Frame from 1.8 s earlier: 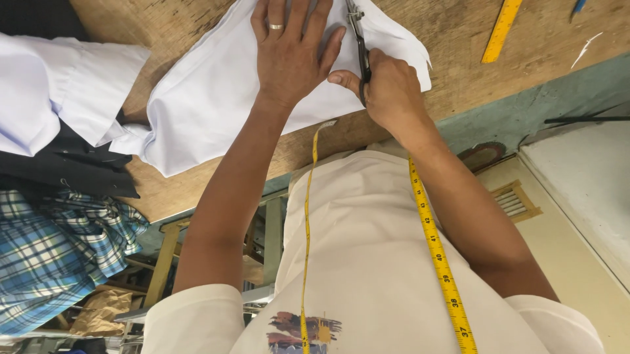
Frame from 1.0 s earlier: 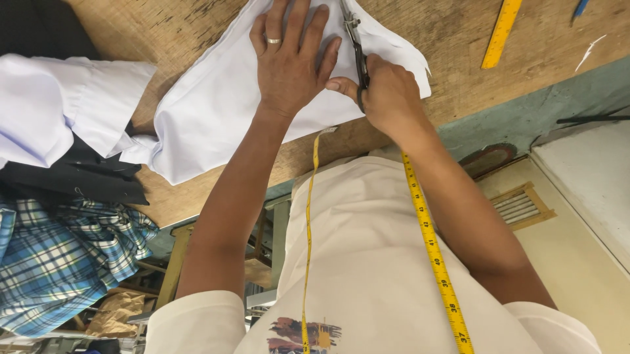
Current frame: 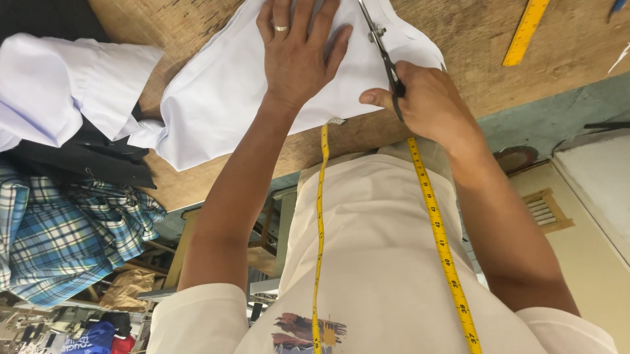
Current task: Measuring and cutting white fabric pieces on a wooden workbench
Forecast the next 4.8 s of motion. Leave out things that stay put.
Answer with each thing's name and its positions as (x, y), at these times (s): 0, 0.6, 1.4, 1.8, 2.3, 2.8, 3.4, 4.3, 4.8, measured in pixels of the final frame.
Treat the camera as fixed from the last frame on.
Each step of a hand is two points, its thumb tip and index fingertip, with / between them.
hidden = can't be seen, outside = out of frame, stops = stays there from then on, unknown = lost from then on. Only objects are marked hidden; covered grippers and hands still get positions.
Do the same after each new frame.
black-handled tailor's scissors: (386, 57) (373, 42) (462, 50) (495, 69) outside outside stops
white fabric sleeve piece: (251, 83) (250, 83) (259, 93) (309, 94) (365, 96) (310, 100) (294, 63) (326, 44) (320, 54)
thin white fabric offcut strip: hidden (408, 9) (408, 9) (408, 9) (588, 10) (575, 13) stops
right hand: (362, 96)/(401, 94) (343, 77)/(390, 76) (437, 68)/(462, 81) (470, 69)/(491, 86) outside outside (426, 63)/(441, 64) (486, 29)/(493, 41) (456, 3)/(476, 11)

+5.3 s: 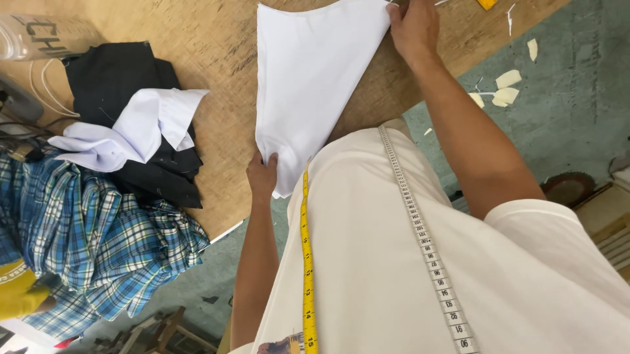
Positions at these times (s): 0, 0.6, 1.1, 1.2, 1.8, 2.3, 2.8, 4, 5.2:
white fabric sleeve piece: (310, 77) (309, 81) (299, 92) (301, 91) (304, 96) (279, 89) outside outside hidden
white fabric sleeve piece: (133, 130) (133, 130) (133, 130) (133, 130) (133, 130) (133, 130) (169, 120) (240, 145) (287, 93)
left hand: (275, 154)/(272, 159) (270, 158)/(266, 168) (258, 158)/(248, 154) (258, 158)/(248, 147) (255, 159)/(248, 166) (248, 134)/(237, 125) (169, 102)/(149, 96) (167, 133)/(176, 151) (249, 131)/(233, 122)
right hand: (392, 3)/outside (389, 21)/(404, 17) (410, 17)/(422, 22) (384, 26)/(403, 26) (403, 9)/(420, 6) (328, 42)/(337, 30) outside (267, 149)/(260, 123) (337, 96)/(342, 86)

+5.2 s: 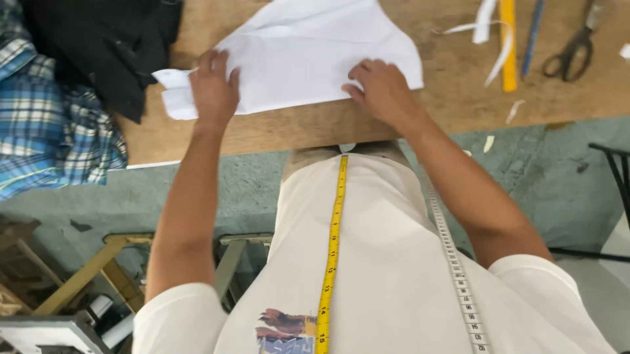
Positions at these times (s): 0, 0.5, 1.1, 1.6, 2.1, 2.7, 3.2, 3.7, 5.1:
white fabric sleeve piece: (300, 57) (300, 60) (236, 24) (285, 100) (281, 87) (282, 85) (290, 89) (268, 46) (284, 82)
left hand: (236, 71)/(224, 51) (238, 51)/(227, 42) (157, 78)/(162, 73) (208, 144)/(214, 139) (162, 74)/(153, 68) (267, 71)/(252, 43) (203, 79)/(192, 73) (172, 76)/(183, 77) (342, 133)/(339, 100)

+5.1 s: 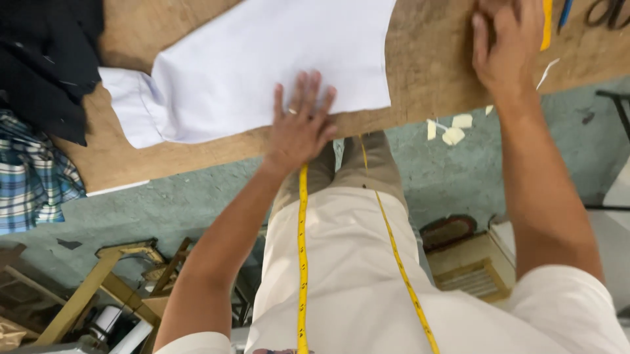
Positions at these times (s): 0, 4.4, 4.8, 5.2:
black-handled tailor's scissors: (608, 12) (400, 97) (391, 79) (382, 69)
white fabric sleeve piece: (261, 71) hidden (292, 74) (290, 67)

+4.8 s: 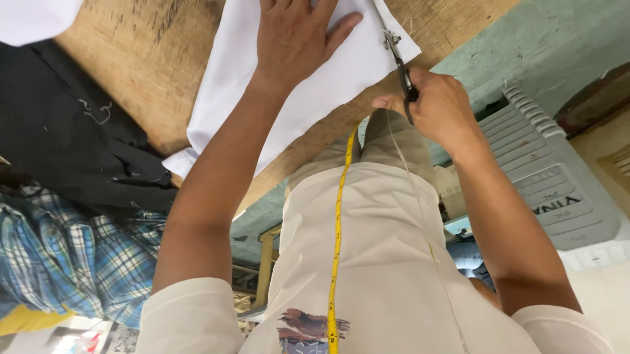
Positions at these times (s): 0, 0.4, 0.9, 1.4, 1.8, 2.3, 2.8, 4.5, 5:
black-handled tailor's scissors: (399, 59) (380, 60) (370, 59) (365, 48) (365, 40) (373, 32) (382, 26) (455, 54) (530, 17)
white fabric sleeve piece: (300, 93) (294, 90) (295, 91) (290, 92) (292, 93) (291, 93) (291, 93) hidden (276, 110)
left hand: (359, 14)/outside (358, 14)/outside (354, 13)/outside (351, 12)/outside (340, 7)/outside stops
right hand: (371, 101)/(421, 101) (362, 95)/(393, 104) (343, 94)/(376, 103) (334, 80)/(370, 94) (334, 72)/(370, 89) (341, 63)/(381, 75) (350, 55)/(392, 61) (458, 101)/(486, 103) (507, 70)/(526, 78)

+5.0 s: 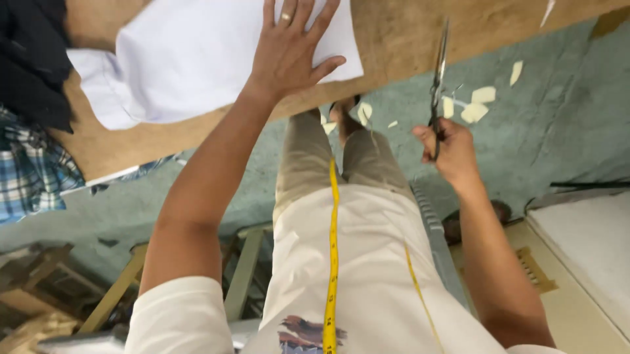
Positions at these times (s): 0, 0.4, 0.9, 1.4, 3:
black-handled tailor's scissors: (436, 93) (432, 40) (405, 93) (387, 124) (383, 115)
white fabric sleeve piece: (217, 57) (214, 47) (208, 78) (212, 88) hidden
left hand: (343, 51)/outside outside (333, 74)/(330, 68) (341, 69)/(334, 73) unknown
right hand: (414, 126)/(425, 140) (402, 74)/(423, 90) (406, 128)/(417, 138) (390, 162)/(403, 167) (365, 148)/(400, 149)

